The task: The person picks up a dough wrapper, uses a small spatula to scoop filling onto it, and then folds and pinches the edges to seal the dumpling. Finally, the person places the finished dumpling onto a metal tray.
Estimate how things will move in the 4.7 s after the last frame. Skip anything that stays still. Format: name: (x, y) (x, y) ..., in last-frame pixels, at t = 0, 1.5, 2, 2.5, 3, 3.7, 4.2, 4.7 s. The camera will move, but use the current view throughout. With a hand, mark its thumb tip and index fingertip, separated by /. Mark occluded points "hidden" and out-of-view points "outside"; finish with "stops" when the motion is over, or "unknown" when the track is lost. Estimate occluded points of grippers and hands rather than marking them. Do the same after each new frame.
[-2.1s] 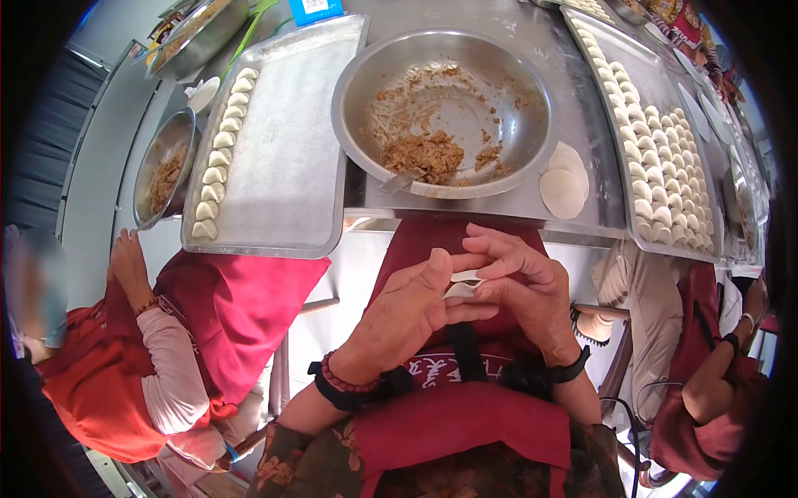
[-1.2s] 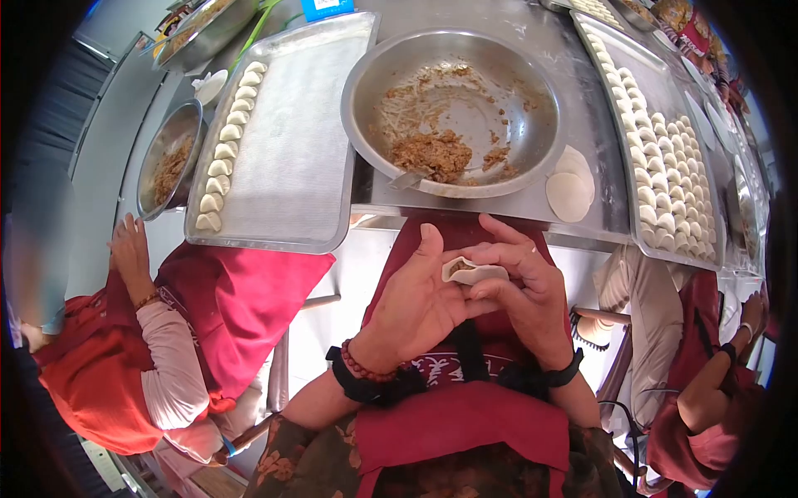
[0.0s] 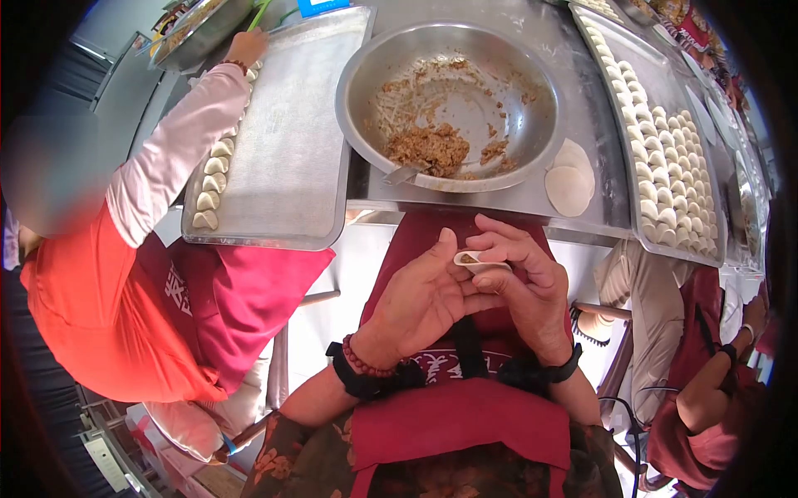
filled dumpling: (479, 261) (487, 273) (487, 270) (489, 275) (485, 275) (488, 279) (491, 280) (484, 275)
left hand: (440, 229)/(492, 244) (452, 238)/(493, 246) (453, 237)/(493, 248) (470, 251)/(495, 266) (439, 223)/(497, 244) (437, 228)/(498, 250) (442, 230)/(501, 253) (440, 234)/(494, 240)
right hand: (481, 272)/(482, 257) (480, 269)/(477, 248) (482, 270)/(484, 256) (477, 273)/(482, 244) (479, 278)/(472, 257) (487, 273)/(483, 253) (506, 254)/(501, 255) (480, 281)/(482, 267)

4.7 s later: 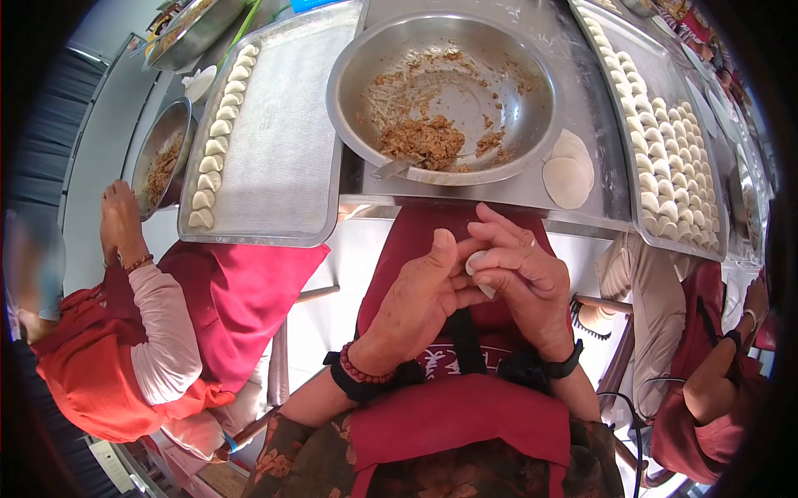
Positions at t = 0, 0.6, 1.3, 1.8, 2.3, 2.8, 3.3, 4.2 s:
left hand: (434, 229)/(490, 235) (432, 230)/(493, 243) (431, 229)/(497, 240) (421, 227)/(493, 241) (423, 227)/(491, 237) (444, 238)/(494, 242) (466, 250)/(502, 243) (435, 229)/(495, 216)
right hand: (476, 277)/(477, 262) (531, 249)/(511, 253) (469, 285)/(464, 269) (479, 285)/(476, 247) (471, 283)/(468, 254) (476, 283)/(476, 258) (483, 290)/(483, 257) (480, 288)/(489, 237)

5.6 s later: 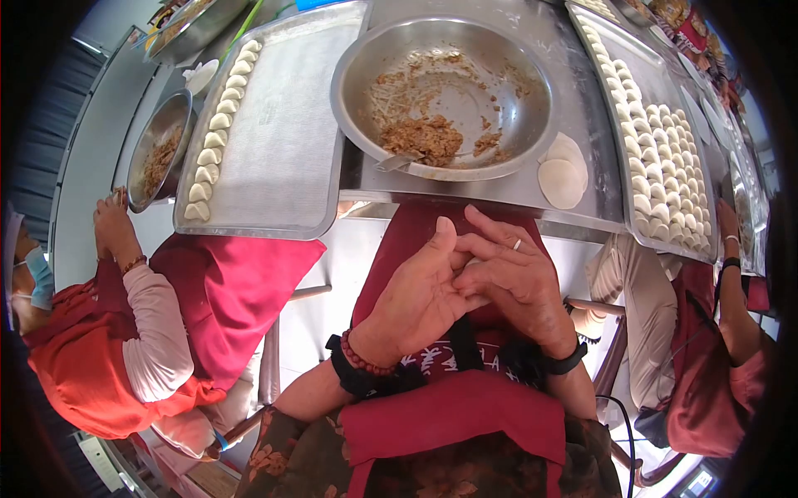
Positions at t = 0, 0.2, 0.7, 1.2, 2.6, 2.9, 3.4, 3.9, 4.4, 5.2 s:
filled dumpling: hidden hidden (474, 274) (474, 268) (470, 246) (475, 247) (479, 257) (482, 267) (479, 264) (581, 241)
left hand: (436, 219)/(497, 239) (436, 218)/(496, 240) (432, 219)/(495, 241) (423, 218)/(492, 233) (407, 213)/(474, 204) (406, 210)/(482, 214) (428, 217)/(492, 233) (423, 214)/(497, 237) (436, 210)/(496, 240) (473, 204)/(517, 241)
right hand: (473, 288)/(462, 278) (474, 292)/(465, 276) (474, 290)/(466, 263) (478, 278)/(474, 258) (479, 267)/(494, 211) (485, 267)/(496, 227) (473, 283)/(470, 279) (488, 276)/(485, 241) (492, 266)/(482, 247) (603, 239)/(592, 222)

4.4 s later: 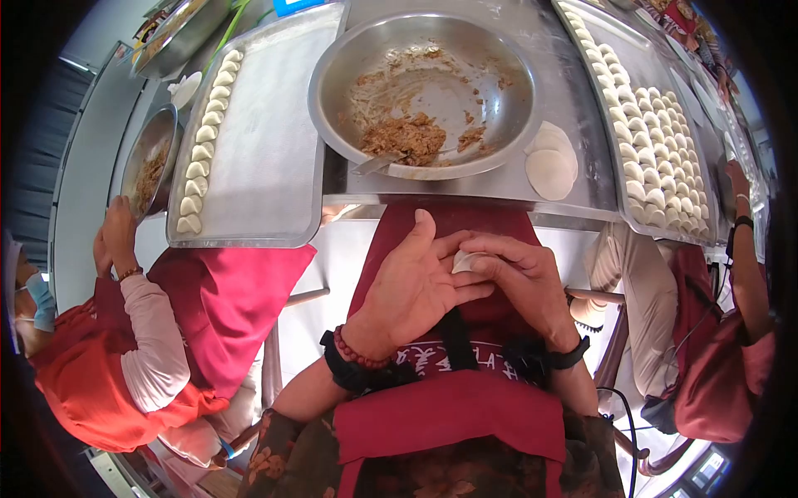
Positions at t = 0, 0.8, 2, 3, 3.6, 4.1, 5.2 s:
filled dumpling: (468, 261) (575, 230) (640, 62) (600, 39) stops
round dough wrapper: (549, 173) (549, 173) (549, 173) (549, 173) (549, 173) (549, 173) (490, 240)
left hand: (418, 210)/(483, 236) (455, 202)/(505, 236) (445, 218)/(469, 231) (440, 193)/(471, 214) (453, 214)/(477, 227) (472, 210)/(493, 216) (445, 195)/(496, 213)
right hand: (480, 263)/(469, 245) (594, 230)/(581, 213) (638, 53)/(635, 53) (597, 36)/(592, 36) (617, 41)/(613, 39) (572, 148)/(574, 128) (513, 226)/(513, 215)

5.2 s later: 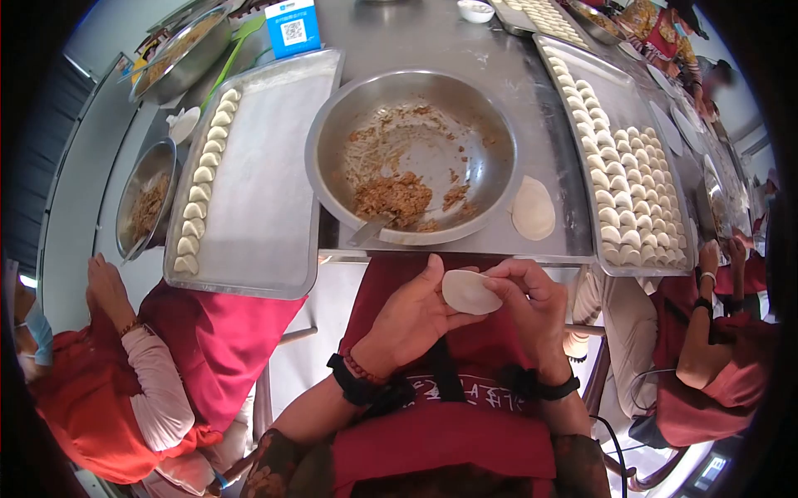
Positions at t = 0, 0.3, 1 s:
round dough wrapper: (471, 293) (437, 303) (385, 293)
small metal spatula: (369, 230) (369, 230) (411, 210)
left hand: (431, 256)/(476, 269) (425, 294)/(446, 285) (365, 281)/(386, 268)
right hand: (491, 283)/(492, 273) (463, 274)/(471, 257) (400, 215)/(406, 210)

